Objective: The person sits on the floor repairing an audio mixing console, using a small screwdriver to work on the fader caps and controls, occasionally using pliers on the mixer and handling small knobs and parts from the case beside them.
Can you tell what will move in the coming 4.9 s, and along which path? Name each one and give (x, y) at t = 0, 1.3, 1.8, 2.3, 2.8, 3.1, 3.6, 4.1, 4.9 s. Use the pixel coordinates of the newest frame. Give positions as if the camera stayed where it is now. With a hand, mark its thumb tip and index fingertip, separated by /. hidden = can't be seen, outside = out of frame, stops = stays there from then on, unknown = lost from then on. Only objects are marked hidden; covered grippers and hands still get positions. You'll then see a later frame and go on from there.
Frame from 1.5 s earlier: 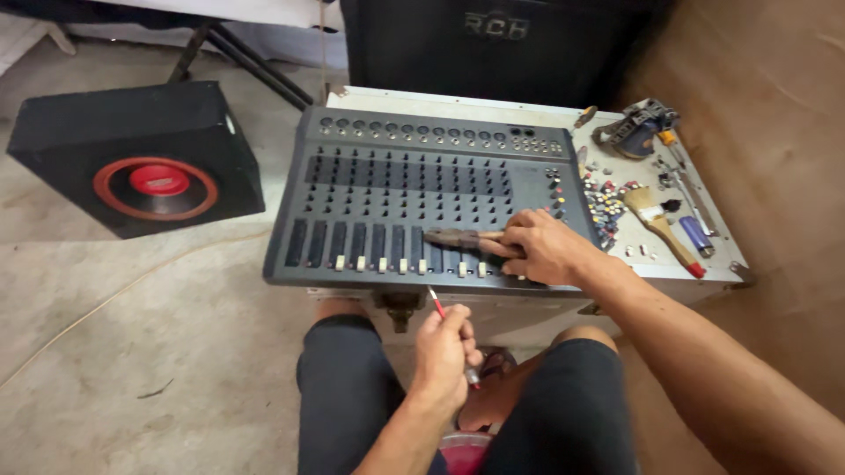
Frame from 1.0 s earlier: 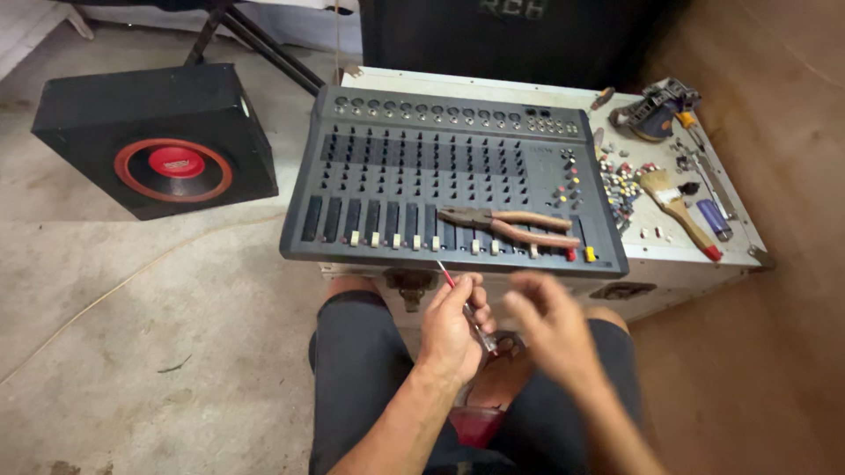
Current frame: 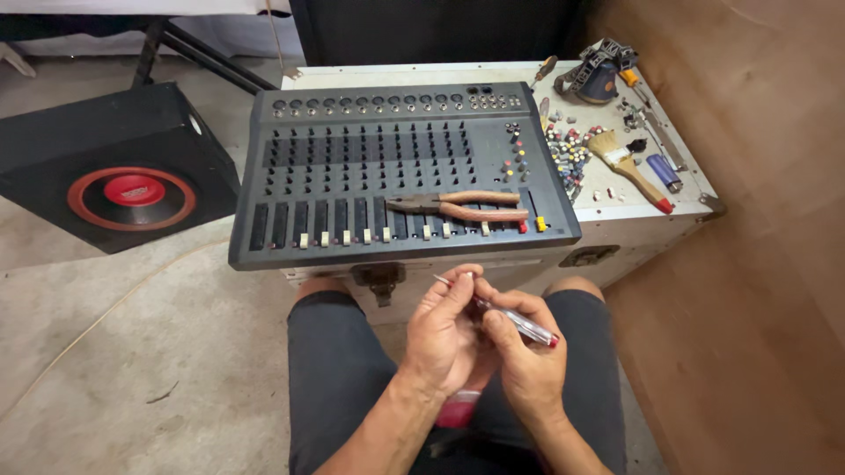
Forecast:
clear and red tester screwdriver: (500, 313) (567, 360) (565, 357) (589, 355) (581, 361) (587, 383) (596, 378) (597, 371) (588, 380)
small white fader cap: (469, 274) (484, 296) (486, 292) (478, 287) (484, 292) (496, 301) (504, 308) stops
left hand: (462, 279)/(473, 273) (483, 305)/(481, 293) (472, 297)/(480, 280) (467, 285)/(476, 282) (470, 287)/(488, 287) (479, 296)/(496, 300) (488, 301)/(505, 301) stops
right hand: (494, 320)/(502, 304) (540, 347)/(536, 330) (537, 339)/(535, 326) (573, 337)/(560, 325) (532, 340)/(541, 330) (532, 343)/(537, 326) (525, 337)/(533, 326) (524, 330)/(531, 322) (518, 333)/(528, 325)

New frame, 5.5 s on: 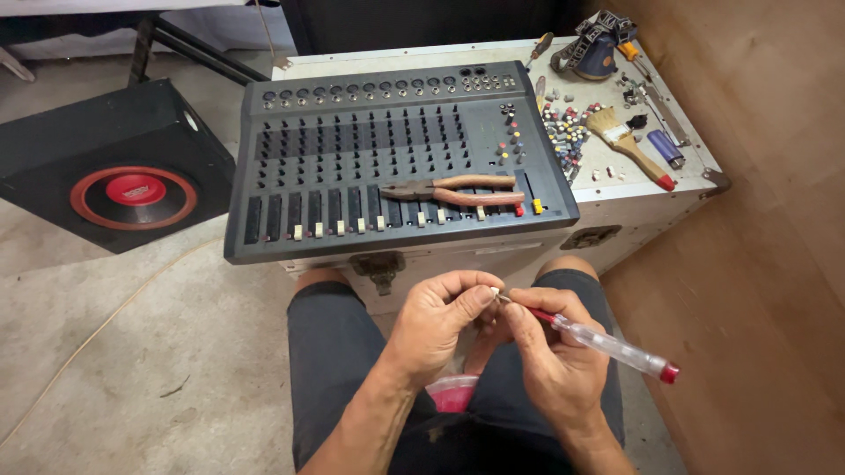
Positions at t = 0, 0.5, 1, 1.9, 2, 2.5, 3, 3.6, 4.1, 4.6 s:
clear and red tester screwdriver: (584, 334) (606, 357) (591, 350) (576, 360) (578, 357) (590, 353) (573, 355) (592, 320) (591, 342) (584, 343)
left hand: (486, 290)/(500, 289) (474, 274)/(486, 282) (470, 280)/(484, 288) (479, 283)/(493, 287) stops
right hand: (514, 312)/(514, 298) (536, 321)/(535, 312) (535, 321)/(534, 306) (518, 318)/(521, 307) (521, 319)/(524, 306) (529, 319)/(530, 307) (519, 314)/(520, 301) (549, 307)/(541, 294) (532, 316)/(536, 306) (524, 315)/(532, 304)

